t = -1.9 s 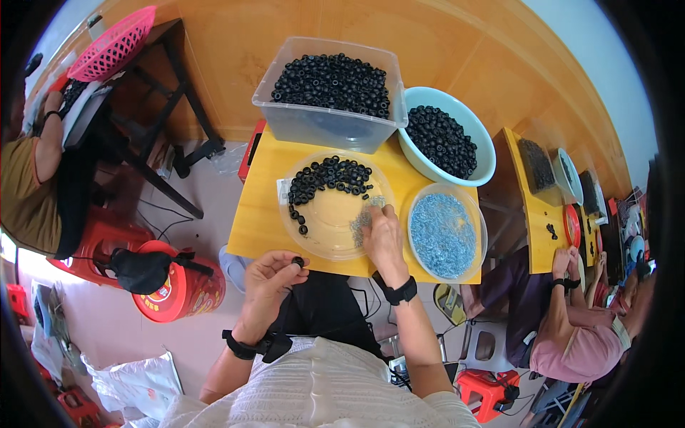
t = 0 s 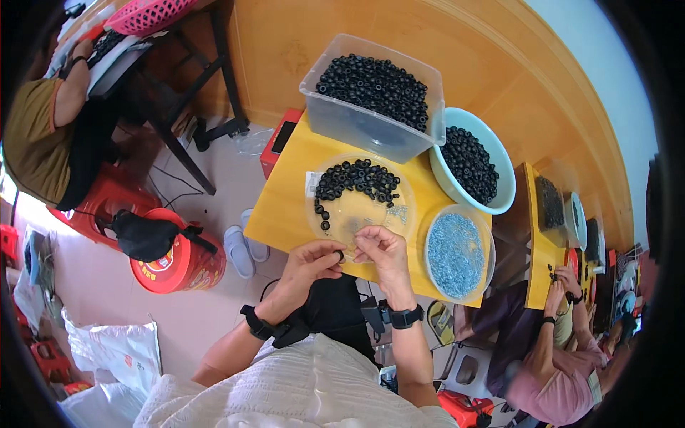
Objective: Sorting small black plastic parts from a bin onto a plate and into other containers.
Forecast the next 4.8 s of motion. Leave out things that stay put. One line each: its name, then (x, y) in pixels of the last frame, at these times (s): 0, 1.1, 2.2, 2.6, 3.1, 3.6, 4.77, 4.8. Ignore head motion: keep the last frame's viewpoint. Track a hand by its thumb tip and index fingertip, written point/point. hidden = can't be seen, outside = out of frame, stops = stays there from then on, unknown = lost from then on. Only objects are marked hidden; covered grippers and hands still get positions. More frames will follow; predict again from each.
round black plastic bead: (339, 256) (331, 264) (326, 261) (328, 261) (333, 271) (332, 272) (318, 258) (318, 259)
left hand: (336, 256)/(342, 247) (330, 253)/(337, 255) (324, 249)/(332, 252) (323, 250)/(331, 250) (329, 271)/(337, 266) (325, 271)/(331, 265) (310, 259)/(316, 252) (311, 259)/(317, 252)
right hand: (359, 239)/(358, 235) (340, 257)/(341, 248) (334, 263)/(336, 258) (339, 261)/(339, 253) (338, 276)/(339, 271) (378, 209)/(379, 209) (369, 215)/(367, 207) (368, 218)/(365, 211)

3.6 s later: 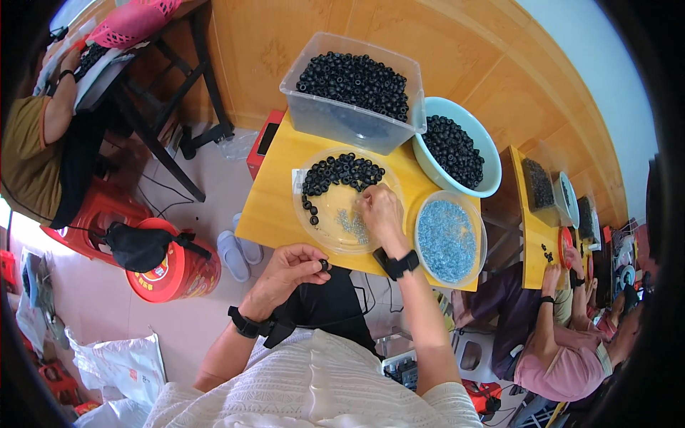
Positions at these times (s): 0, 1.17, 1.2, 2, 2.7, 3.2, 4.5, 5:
round black plastic bead: (324, 264) (309, 252) (309, 252) (324, 250) (321, 255) (323, 245) (396, 220) hidden
small black plastic plug: hidden (354, 206) (353, 208) (333, 248) hidden hidden hidden hidden
left hand: (318, 264)/(322, 258) (302, 253)/(308, 246) (303, 253)/(308, 246) (324, 257)/(323, 242) (321, 261)/(320, 253) (320, 251)/(318, 243) (342, 247)/(345, 242) (315, 249)/(321, 245)
right hand: (366, 201)/(367, 200) (357, 207)/(354, 199) (356, 210)/(353, 203) (343, 249)/(338, 241) (332, 254)/(329, 250) (334, 252)/(332, 244) (402, 227)/(403, 217) (397, 208)/(396, 199)

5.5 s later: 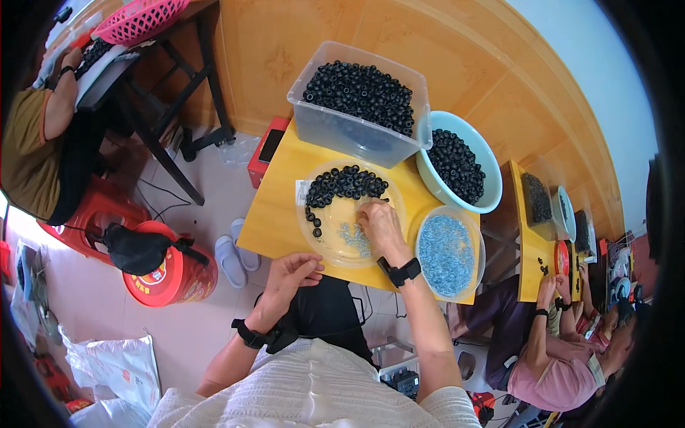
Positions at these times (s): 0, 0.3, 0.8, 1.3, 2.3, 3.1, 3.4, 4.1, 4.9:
round black plastic bead: (317, 232) (317, 232) (317, 231) (330, 241) (331, 283) (319, 278) (317, 276) stops
small black plastic plug: hidden hidden hidden hidden hidden (380, 213) (379, 213) (373, 215) (364, 219)
left hand: (313, 262)/(321, 259) (311, 256)/(317, 253) (320, 234)/(319, 224) (333, 248)/(330, 235) (326, 284)/(328, 276) (315, 279)/(318, 271) (314, 279)/(317, 270) (310, 277)/(313, 268) (311, 271)/(315, 264)
right hand: (366, 219)/(364, 214) (366, 220)/(364, 214) (363, 219)/(362, 213) (357, 248)/(354, 241) (352, 262)/(352, 262) (384, 215)/(384, 209) (386, 209)/(384, 205) (375, 214)/(374, 210) (369, 220)/(365, 212)

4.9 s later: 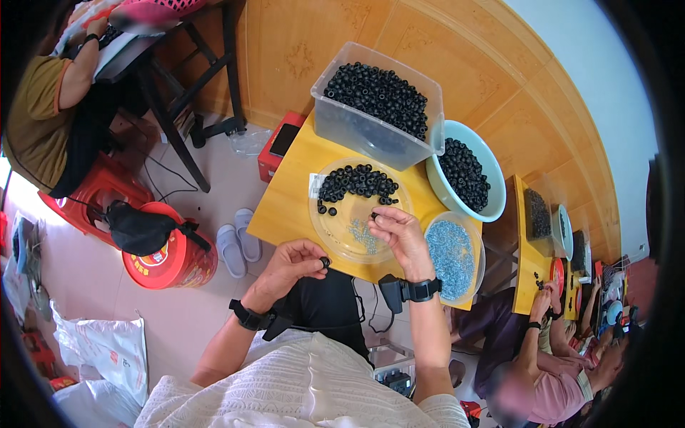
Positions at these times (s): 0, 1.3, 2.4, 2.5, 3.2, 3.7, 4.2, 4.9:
round black plastic bead: (324, 262) (338, 258) (348, 255) (348, 254) (342, 253) (344, 259) hidden hidden
left hand: (319, 262)/(324, 256) (335, 261)/(336, 252) (344, 260)/(345, 254) (344, 258)/(344, 252) (340, 256)/(340, 251) (339, 259)/(342, 262) (342, 262)/(346, 266) (329, 251)/(334, 250)
right hand: (379, 218)/(375, 210) (350, 259)/(345, 252) (358, 256)/(361, 258) (357, 257)/(360, 257) (345, 260)/(352, 255) (348, 266)/(354, 261) (349, 270)/(352, 265) (446, 199)/(449, 184)

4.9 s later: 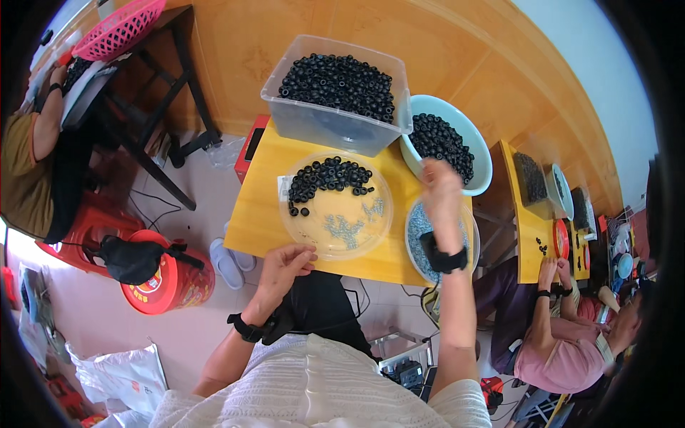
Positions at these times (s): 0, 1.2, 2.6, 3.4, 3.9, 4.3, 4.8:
round black plastic bead: hidden (316, 256) (308, 259) (303, 256) (304, 254) (305, 253) (317, 270)
left hand: (308, 253)/(314, 250) (311, 255)/(317, 248) (303, 258)/(308, 254) (298, 255)/(304, 251) (298, 254)/(304, 249) (301, 256)/(304, 246) (313, 273)/(315, 264)
right hand: (424, 179)/(425, 163) (321, 260)/(317, 247) (357, 203)/(356, 201) (354, 209)/(353, 206) (355, 210)/(351, 205) (323, 252)/(318, 246) (322, 269)/(323, 265)

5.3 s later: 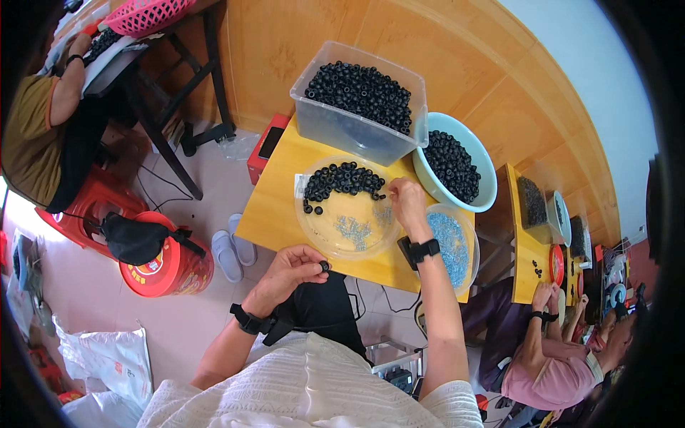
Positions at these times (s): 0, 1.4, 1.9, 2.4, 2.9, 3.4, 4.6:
round black plastic bead: (324, 266) (326, 251) (326, 255) (333, 250) (338, 246) (333, 240) (408, 218)
left hand: (319, 267)/(321, 260) (323, 255)/(325, 246) (325, 260)/(325, 250) (331, 255)/(332, 246) (338, 253)/(337, 245) (334, 246)/(334, 239) (337, 250)/(338, 245)
right hand: (395, 196)/(391, 191) (342, 253)/(338, 246) (339, 257)/(337, 252) (345, 252)/(344, 245) (350, 249)/(349, 245) (335, 251)/(341, 239) (409, 224)/(414, 211)

